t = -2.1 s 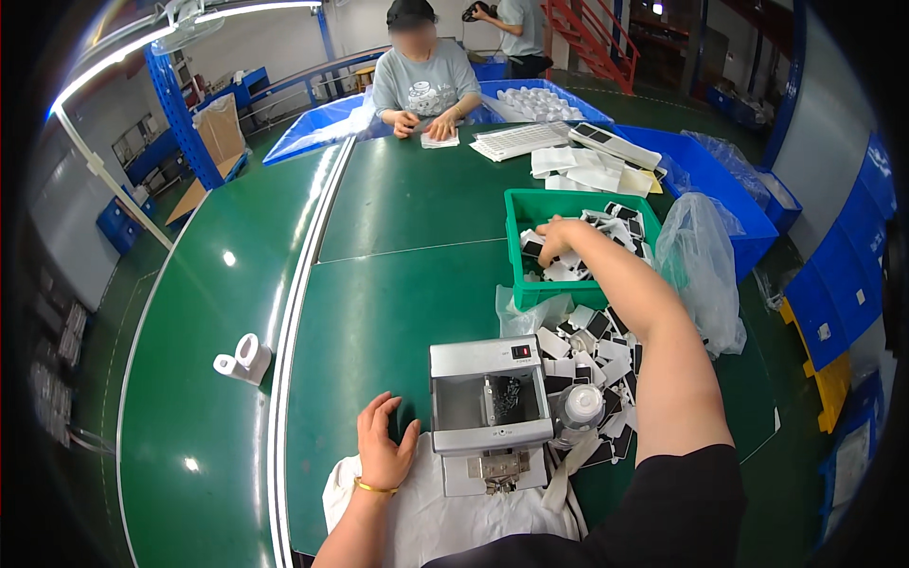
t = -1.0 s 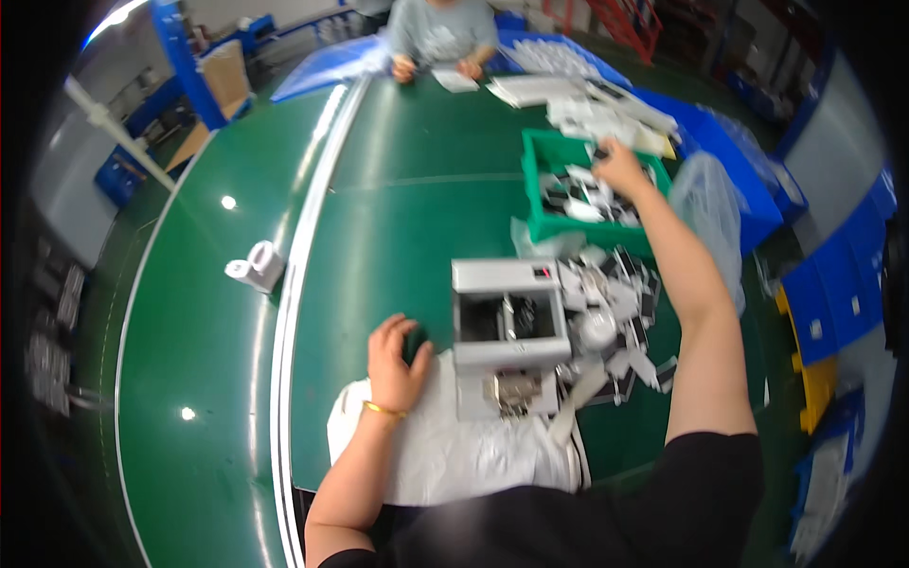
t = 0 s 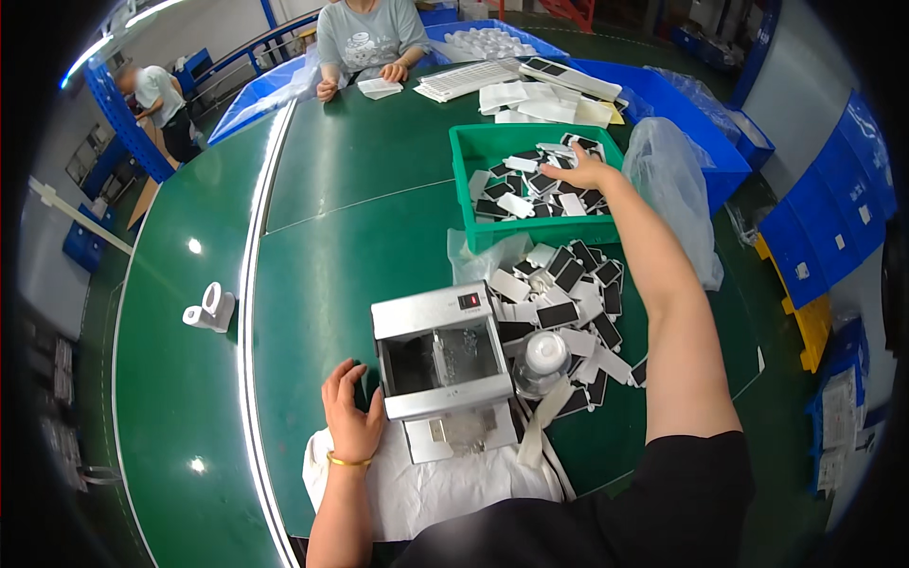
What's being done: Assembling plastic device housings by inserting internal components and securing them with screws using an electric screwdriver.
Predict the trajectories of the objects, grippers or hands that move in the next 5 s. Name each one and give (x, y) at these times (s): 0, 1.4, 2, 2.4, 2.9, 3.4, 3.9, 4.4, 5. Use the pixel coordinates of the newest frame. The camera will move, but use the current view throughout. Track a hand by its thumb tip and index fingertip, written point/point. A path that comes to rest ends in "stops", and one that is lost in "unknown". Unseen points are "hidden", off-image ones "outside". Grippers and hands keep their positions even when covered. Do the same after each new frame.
second handful of black-and-white covers: (565, 156) (604, 152) (570, 280) hidden hidden hidden hidden hidden hidden
left hand: (376, 394)/(361, 368) (388, 378)/(373, 363) (376, 387)/(365, 370) (372, 392)/(363, 370) (373, 397)/(360, 373) (373, 402)/(363, 379) (374, 398)/(365, 374) (375, 395)/(367, 375) (378, 383)/(367, 367)
right hand: (541, 178)/(573, 142) (594, 161)/(590, 133) (572, 307)/(562, 285) (569, 242)/(560, 224) (541, 187)/(559, 135) (540, 177)/(562, 152) (542, 188)/(551, 157) (554, 199)/(551, 166) (564, 194)/(551, 154)

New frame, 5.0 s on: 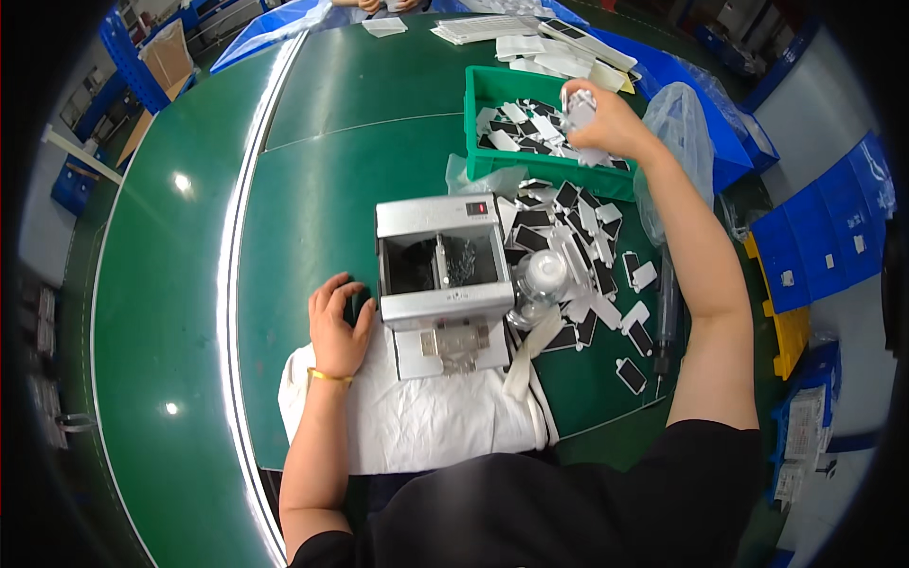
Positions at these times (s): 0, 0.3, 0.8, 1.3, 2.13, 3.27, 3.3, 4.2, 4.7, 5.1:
third handful of black-and-white covers: (579, 111) (551, 204) hidden hidden hidden hidden hidden hidden hidden hidden
white plastic housing: outside outside outside outside (491, 486) (464, 457) stops
white battery cover: hidden hidden hidden hidden (630, 413) (605, 356) (604, 357) (579, 387) (581, 402) (553, 438)
left hand: (366, 307)/(356, 289) (375, 290)/(362, 276) (244, 419)/(223, 411) outside (492, 503)/(496, 441) (496, 491)/(439, 426) (496, 491)/(440, 426) (486, 484)/(456, 425) (486, 483)/(455, 427) (490, 481)/(441, 422)
right hand: (574, 139)/(565, 101) (558, 229)/(538, 188) (596, 201)/(594, 180) (581, 290)/(575, 272) (522, 460)/(494, 429) (624, 341)/(633, 313) (624, 342)/(631, 315) (607, 368)/(606, 358) (581, 392)/(590, 356) (564, 416)/(574, 377)

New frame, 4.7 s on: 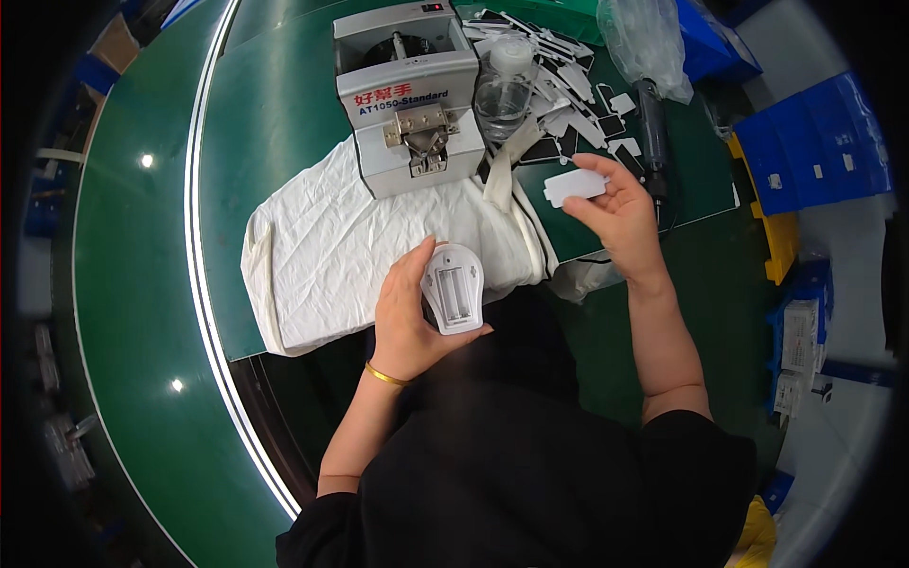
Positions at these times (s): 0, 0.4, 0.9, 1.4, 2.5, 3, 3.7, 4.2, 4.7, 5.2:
white plastic housing: (453, 288) (452, 284) (451, 286) (453, 286) (464, 305) (454, 278) (462, 280) (472, 281) (477, 283) (480, 282)
white battery cover: (574, 186) (548, 211) (455, 280) (448, 288) (465, 331) (446, 288) (444, 289) (446, 289) (452, 292) (452, 294)
dark electric screwdriver: (652, 133) (652, 133) (652, 133) (652, 133) (652, 133) (652, 130) (630, 109) (390, 48) (415, 88) (493, 210)
left hand: (480, 327)/(431, 237) (484, 323)/(414, 233) (487, 323)/(409, 235) (488, 323)/(412, 233) (474, 331)/(402, 242) (478, 323)/(402, 230) (479, 319)/(431, 246) (480, 319)/(423, 246) (472, 323)/(472, 270) (470, 327)/(477, 275)
right hand: (572, 199)/(576, 159) (558, 212)/(561, 168) (483, 254)/(467, 237) (467, 265)/(459, 254) (479, 297)/(463, 246) (641, 117)/(667, 108) (649, 87)/(647, 44) (379, 50)/outside (426, 53)/outside (426, 230)/(456, 71)

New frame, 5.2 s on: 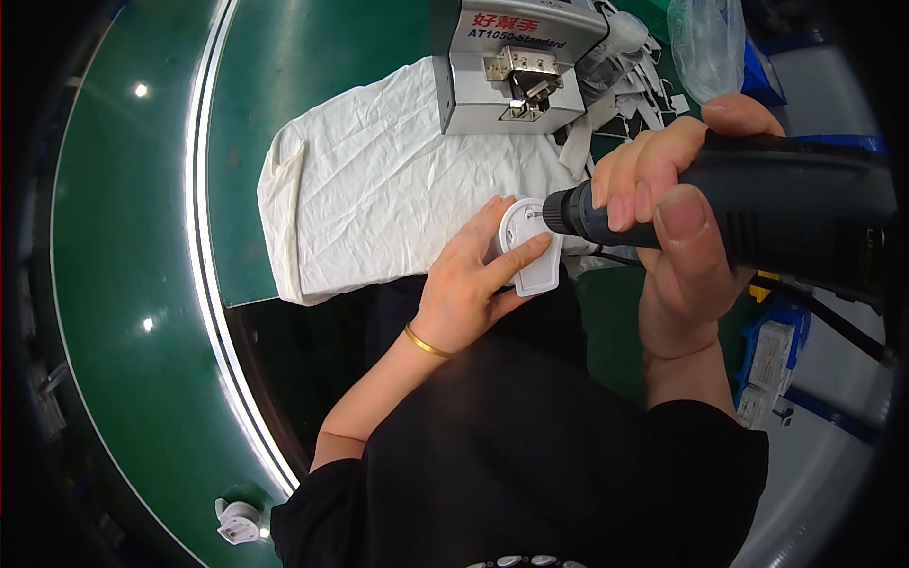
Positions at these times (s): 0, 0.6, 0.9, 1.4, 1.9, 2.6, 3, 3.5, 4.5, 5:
white plastic housing: (530, 246) (530, 245) (531, 245) (530, 245) (526, 243) (544, 272) (537, 262) (518, 239) (537, 241) (525, 240)
white battery cover: (534, 257) (534, 256) (536, 258) (537, 258) (531, 250) (549, 277) (543, 264) (525, 243) (542, 248) (530, 247)
dark electric screwdriver: (739, 206) (716, 201) (721, 208) (697, 205) (734, 158) (702, 158) (703, 160) (706, 188) stops
small off-white rag: (585, 132) (585, 132) (585, 132) (585, 132) (585, 132) (585, 132) (585, 132) (582, 133) (677, 33) (625, 27)
left hand: (518, 292)/(549, 240) (517, 290)/(521, 238) (517, 291)/(539, 240) (519, 288)/(541, 236) (525, 285)/(530, 222) (530, 328)/(543, 175) (526, 320)/(530, 166) (518, 296)/(490, 165) (537, 290)/(516, 173) (528, 283)/(491, 180)
right hand: (686, 202)/(709, 59) (653, 206)/(688, 54) (649, 207)/(690, 81) (628, 195)/(674, 78) (712, 123)/(723, 72) (698, 125)/(698, 128) (704, 129)/(718, 133) (602, 125)/(597, 109) (666, 35)/(665, 21) (623, 19)/(620, 10)

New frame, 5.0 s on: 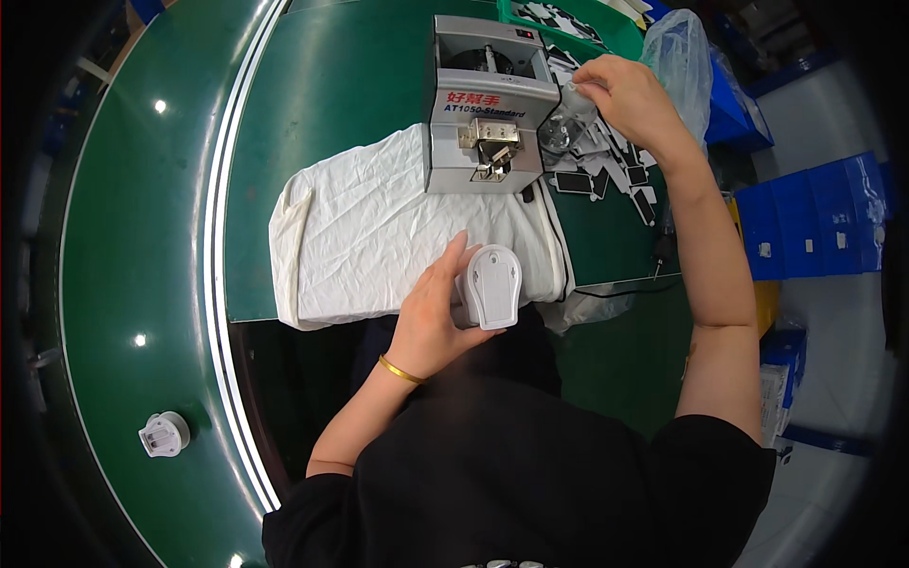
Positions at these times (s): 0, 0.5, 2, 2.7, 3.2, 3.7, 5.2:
white plastic housing: (491, 285) (497, 303) (447, 298) (452, 303) (395, 362) (400, 325) (196, 142)
white plastic housing: (163, 433) (163, 433) (163, 433) (163, 433) (163, 433) (163, 433) (146, 312)
white battery cover: (496, 291) (494, 293) (494, 291) (499, 290) (465, 324) (458, 285) hidden
small off-white rag: (579, 94) (582, 99) (469, 282) (472, 323) (581, 213) (520, 250) (554, 220)
left hand: (496, 324)/(462, 233) (492, 327)/(458, 235) (492, 322)/(457, 239) (494, 319)/(456, 237) (466, 361)/(421, 242) (464, 357)/(392, 216) (146, 328)/(127, 304)
right hand: (584, 85)/(583, 76) (582, 86)/(583, 76) (510, 292)/(502, 283) (510, 309)/(503, 302) (578, 199)/(584, 184) (492, 358)/(483, 285) (542, 242)/(544, 233)

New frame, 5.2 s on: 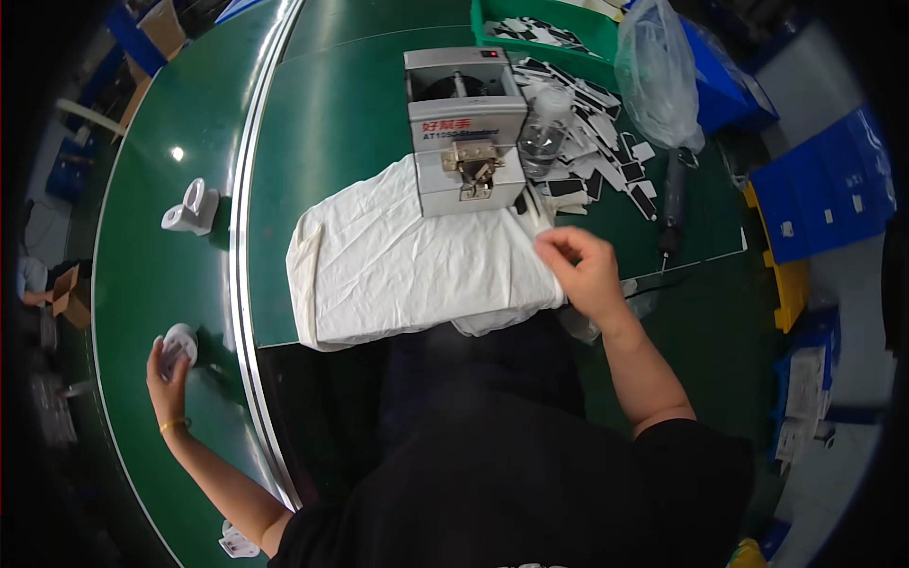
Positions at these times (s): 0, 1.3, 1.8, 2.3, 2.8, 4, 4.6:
white plastic housing: (178, 348) (468, 293) (480, 303) (480, 304) (478, 305) (478, 298) (483, 300)
white battery cover: hidden hidden (561, 178) (536, 208) (488, 310) (481, 303) (490, 307)
dark electric screwdriver: (673, 196) (673, 196) (673, 196) (673, 196) (673, 196) (675, 187) (586, 75)
small off-white rag: (541, 227) (587, 151) (585, 161) (582, 174) (580, 188) stops
left hand: (178, 361)/(158, 340) (496, 324)/(432, 259) (489, 343)/(451, 258) (493, 342)/(441, 259) (495, 341)/(444, 260) (489, 334)/(454, 261) (491, 335)/(503, 294)
right hand: (536, 250)/(538, 241) (560, 191)/(550, 175) (569, 190)/(557, 165) (548, 212)/(540, 184) (497, 295)/(487, 270) (664, 172)/(692, 166) (537, 88)/(563, 48)

